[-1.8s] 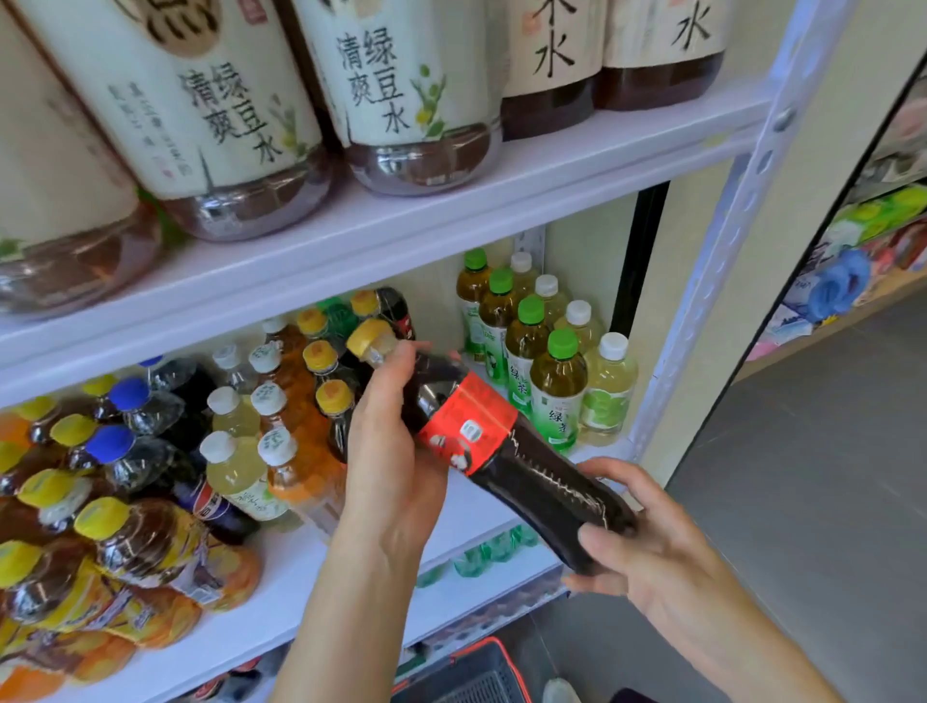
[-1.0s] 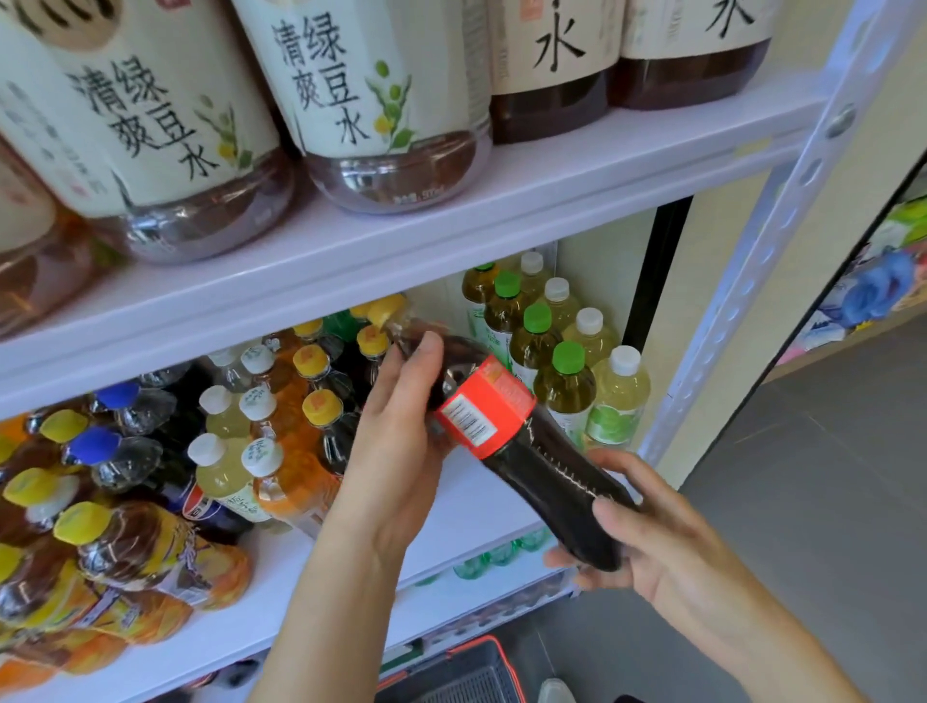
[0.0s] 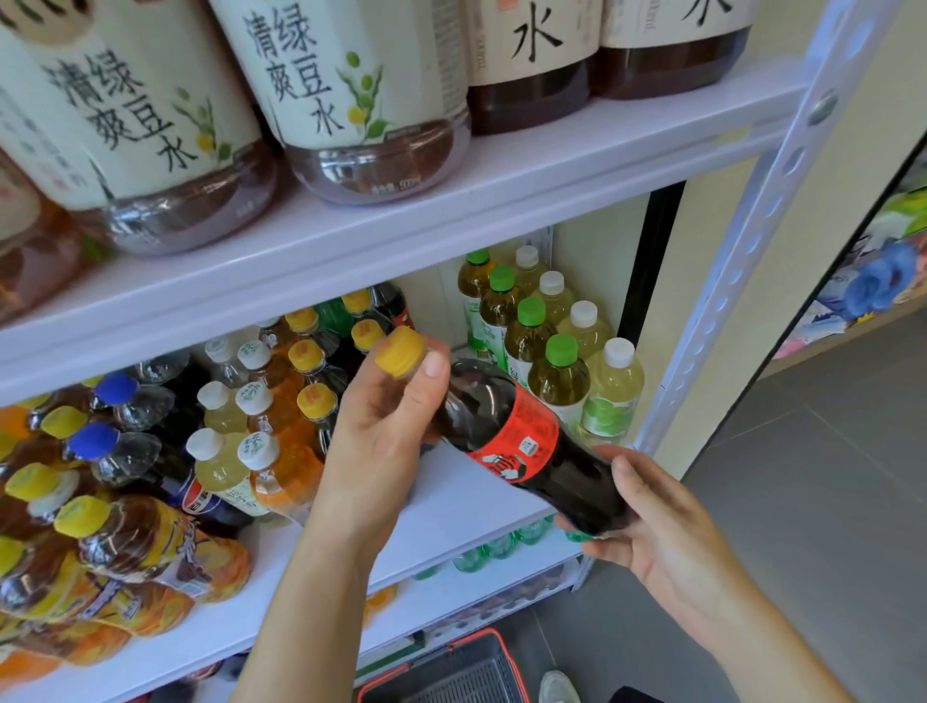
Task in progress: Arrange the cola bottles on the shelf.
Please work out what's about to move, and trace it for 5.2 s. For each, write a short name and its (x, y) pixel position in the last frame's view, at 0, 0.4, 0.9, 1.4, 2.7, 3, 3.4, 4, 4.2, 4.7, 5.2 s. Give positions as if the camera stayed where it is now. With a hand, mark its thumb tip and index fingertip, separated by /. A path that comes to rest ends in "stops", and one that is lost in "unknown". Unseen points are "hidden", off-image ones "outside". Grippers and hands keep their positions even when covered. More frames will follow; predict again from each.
cola bottle with yellow cap and red label: (521, 438) (524, 461) (487, 450) (473, 367) (437, 310) stops
cola bottle with yellow cap and red label: (368, 352) (368, 352) (368, 352) (368, 352) (437, 388) (447, 428) (445, 486) (384, 595) (364, 567) (391, 565) (372, 583)
left hand: (442, 359)/(455, 357) (494, 433)/(461, 351) (468, 447)/(448, 400) (453, 365)/(459, 334) (382, 365)/(384, 334) (430, 397)/(428, 388) (373, 313)/(388, 343) (366, 369)/(410, 372) (326, 354)/(375, 358) (396, 394)/(396, 359) (397, 424)/(398, 361)
right hand: (612, 465)/(583, 456) (594, 461)/(560, 499) (557, 472)/(552, 440) (563, 383)/(561, 340) (579, 392)/(568, 357) (507, 480)/(504, 433) (462, 565)/(469, 494) (492, 587)/(468, 502) (505, 606)/(504, 473) (565, 486)/(482, 511) (551, 519)/(468, 553)

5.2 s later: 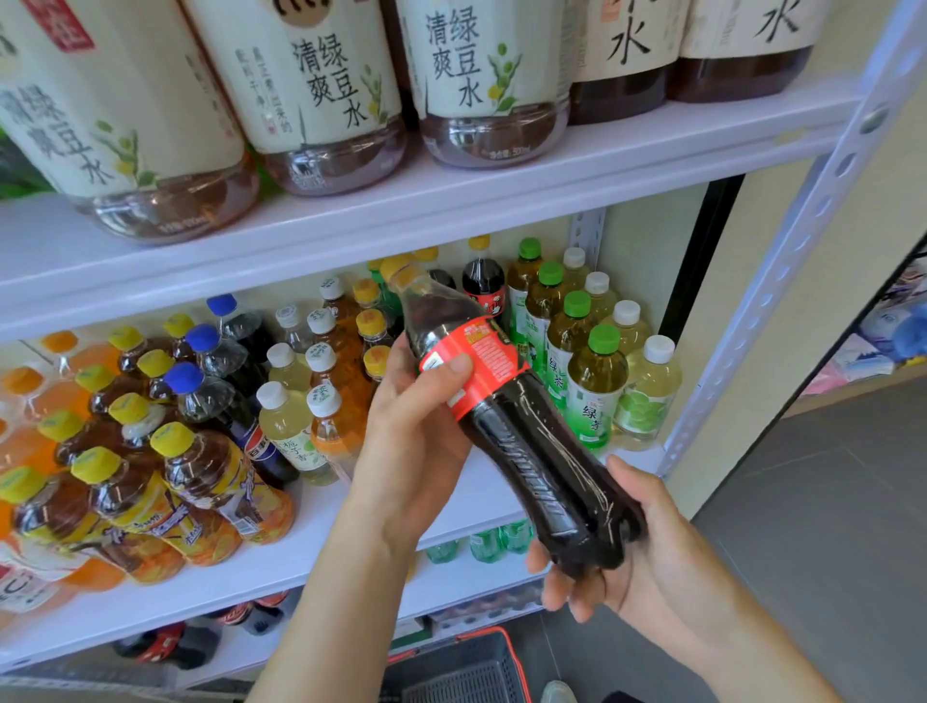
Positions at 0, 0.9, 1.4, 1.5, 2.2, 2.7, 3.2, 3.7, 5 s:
cola bottle with yellow cap and red label: (504, 406) (511, 423) (503, 420) (505, 423) (510, 403) (519, 421) (513, 381) (517, 336) (505, 318)
cola bottle with yellow cap and red label: (434, 304) (434, 304) (434, 304) (434, 304) (434, 304) (434, 304) (434, 304) (434, 304) (529, 391)
left hand: (471, 364)/(464, 324) (478, 380)/(457, 332) (490, 366)/(456, 332) (482, 370)/(456, 338) (507, 391)/(451, 318) (470, 345)/(458, 345) (509, 347)/(491, 328) (516, 292)/(503, 282) (498, 309)/(483, 324)
right hand: (598, 460)/(517, 490) (603, 469)/(528, 493) (577, 501)/(576, 457) (582, 488)/(565, 462) (564, 473)/(560, 438) (546, 505)/(588, 446) (599, 423)/(604, 381) (603, 385)/(604, 342) (535, 488)/(544, 409)

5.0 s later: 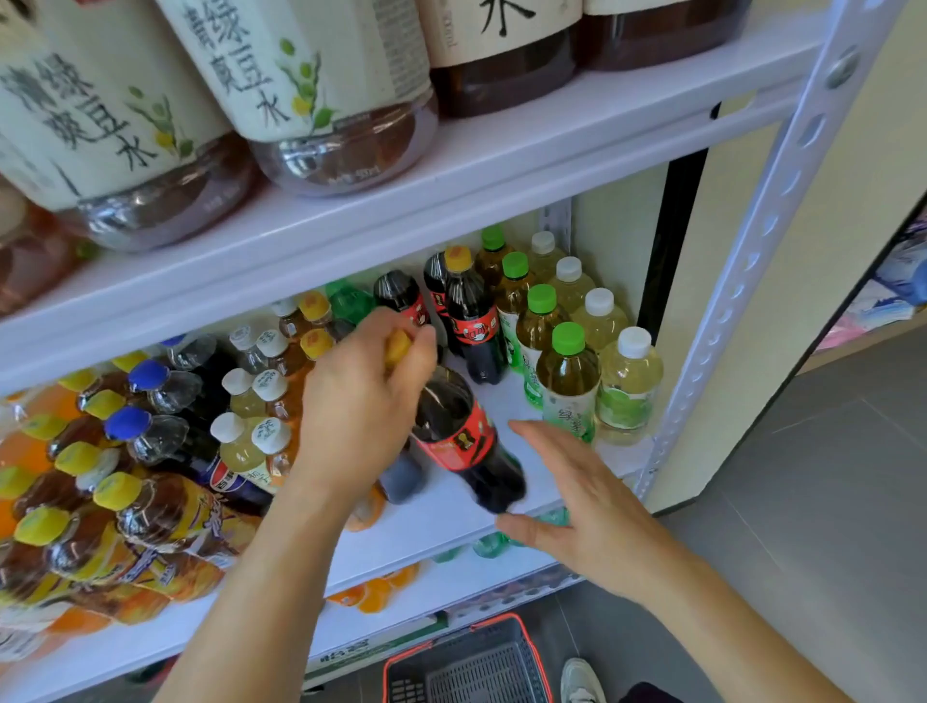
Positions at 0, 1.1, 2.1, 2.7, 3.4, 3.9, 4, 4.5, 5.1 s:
cola bottle with yellow cap and red label: (458, 432) (379, 541) (389, 518) (388, 489) (393, 470) (425, 472) (433, 467) (474, 482) (481, 462)
left hand: (431, 330)/(419, 346) (327, 477)/(390, 401) (329, 461)/(320, 376) (299, 435)/(296, 394) (364, 453)/(335, 386) (371, 499)/(393, 399) (381, 489)/(402, 402) (416, 433)/(427, 375) (387, 390)/(386, 351)
right hand: (495, 519)/(503, 427) (425, 636)/(408, 620) (522, 589)/(463, 551) (548, 547)/(533, 512) (469, 589)/(497, 505) (551, 527)/(465, 561) (546, 525)/(470, 554) (503, 591)/(534, 495) (557, 472)/(511, 505)

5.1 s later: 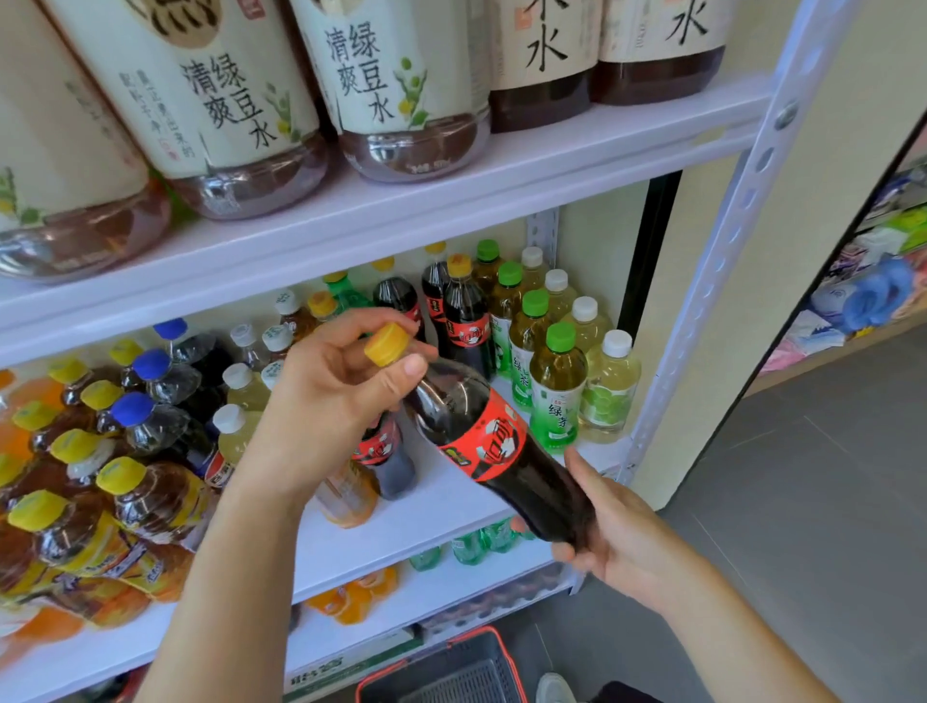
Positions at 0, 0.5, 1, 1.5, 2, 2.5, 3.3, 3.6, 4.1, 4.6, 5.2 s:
cola bottle with yellow cap and red label: (490, 439) (474, 394) (497, 364) (492, 358) stops
cola bottle with yellow cap and red label: (397, 302) (397, 302) (397, 302) (423, 338) (430, 354) (461, 464) (315, 545) (332, 543) (290, 534) (326, 502) (356, 507)
left hand: (421, 361)/(418, 330) (483, 346)/(470, 305) (503, 311)/(488, 280) (427, 315)/(411, 262) (414, 329)/(422, 320) (409, 308)/(405, 334) (308, 525)/(298, 426) (287, 548)/(320, 439) (258, 504)/(274, 430) (305, 509)/(280, 406) (304, 507)/(321, 409)
right hand: (557, 449)/(513, 483) (574, 410)/(566, 385) (552, 363)/(558, 316) (568, 366)/(570, 324) (554, 415)/(545, 377) (495, 470)/(455, 485) (297, 681)/(374, 562) (333, 647)/(304, 614) outside/(355, 597) (370, 618)/(395, 570) (439, 599)/(390, 590)

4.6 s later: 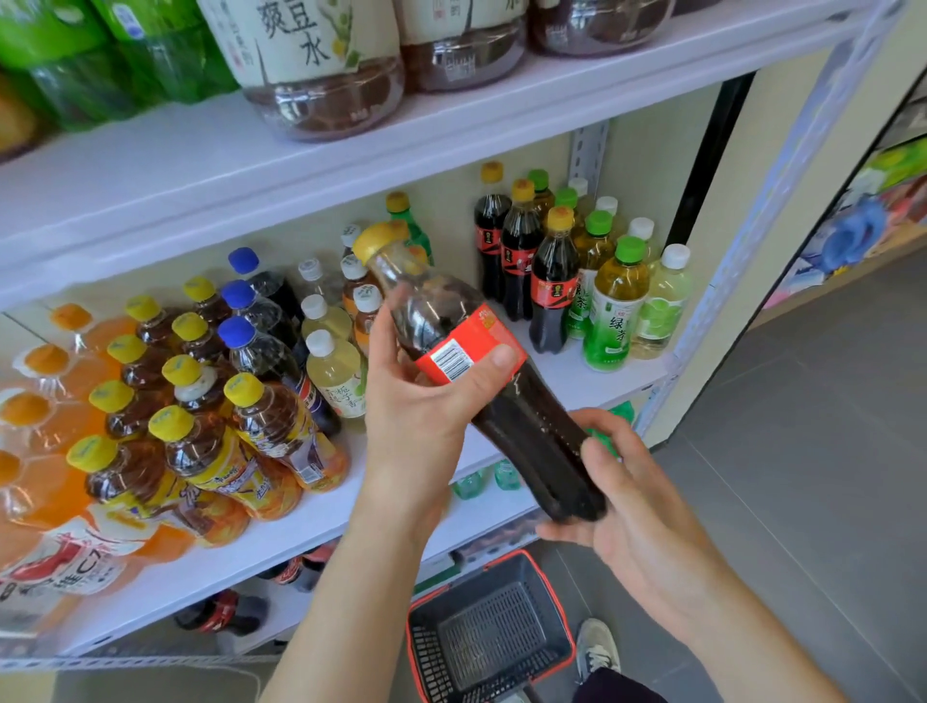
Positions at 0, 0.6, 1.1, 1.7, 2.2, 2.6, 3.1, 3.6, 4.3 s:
cola bottle with yellow cap and red label: (485, 374) (506, 380) (497, 368) (546, 421) (605, 342) (591, 313) (591, 301) (582, 299) (582, 299)
cola bottle with yellow cap and red label: (468, 328) (468, 328) (468, 328) (468, 328) (468, 328) (468, 328) (468, 328) (490, 333) (547, 332)
left hand: (511, 355)/(438, 292) (494, 363)/(467, 298) (535, 377)/(440, 282) (512, 301)/(522, 320) (616, 267)/(590, 284) (591, 274)/(574, 269) (592, 257)/(575, 238) (469, 275)/(474, 254) (492, 215)/(491, 251)
right hand: (561, 448)/(547, 429) (609, 434)/(547, 443) (511, 479)/(535, 400) (562, 483)/(528, 427) (592, 368)/(586, 307) (634, 291)/(633, 233) (631, 299)/(624, 238) (660, 271)/(650, 234) (577, 385)/(561, 325)

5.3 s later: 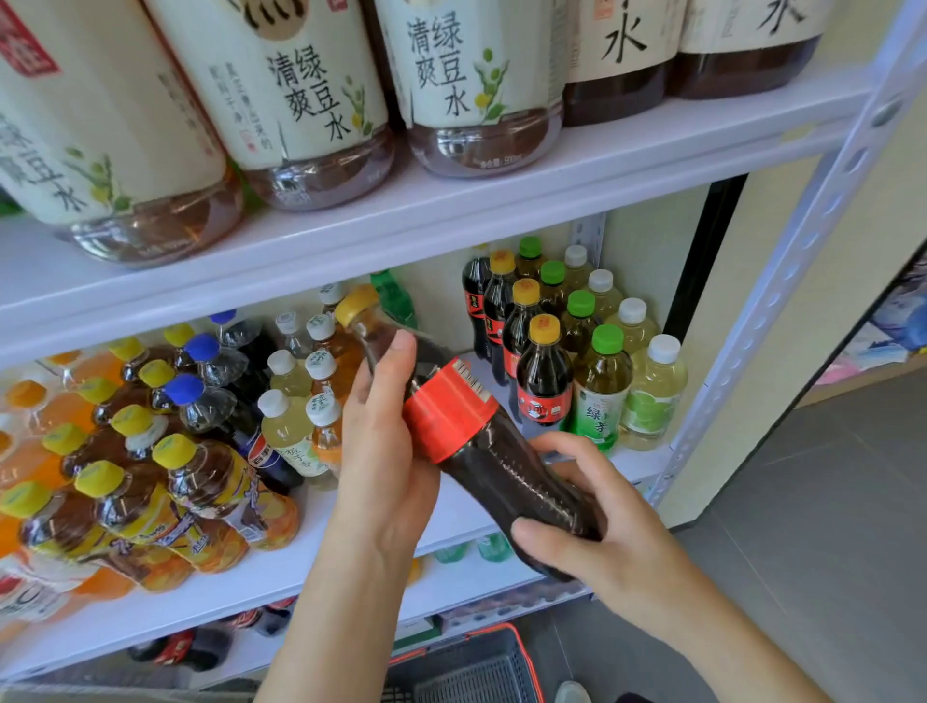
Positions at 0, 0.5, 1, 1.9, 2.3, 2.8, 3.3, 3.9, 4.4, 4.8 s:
cola bottle with yellow cap and red label: (466, 432) (492, 437) (504, 432) (468, 434) (456, 410) (477, 428) (464, 453) (465, 326) (457, 311) (452, 311)
cola bottle with yellow cap and red label: (381, 355) (381, 355) (381, 355) (381, 355) (381, 355) (381, 355) (381, 355) (381, 355) (381, 355) (411, 389)
left hand: (415, 339)/(425, 341) (462, 371)/(474, 351) (490, 379)/(463, 325) (439, 394)/(412, 344) (431, 361)/(386, 325) (411, 360)/(418, 346) (477, 390)/(431, 385) (458, 287)/(440, 287) (430, 295)/(437, 293) (391, 347)/(387, 320)
right hand: (516, 525)/(520, 447) (562, 489)/(501, 502) (592, 473)/(525, 502) (566, 464)/(515, 496) (543, 466)/(524, 436) (565, 433)/(533, 496) (541, 479)/(532, 456) (550, 368)/(539, 313) (549, 371)/(538, 315) (567, 372)/(554, 324)

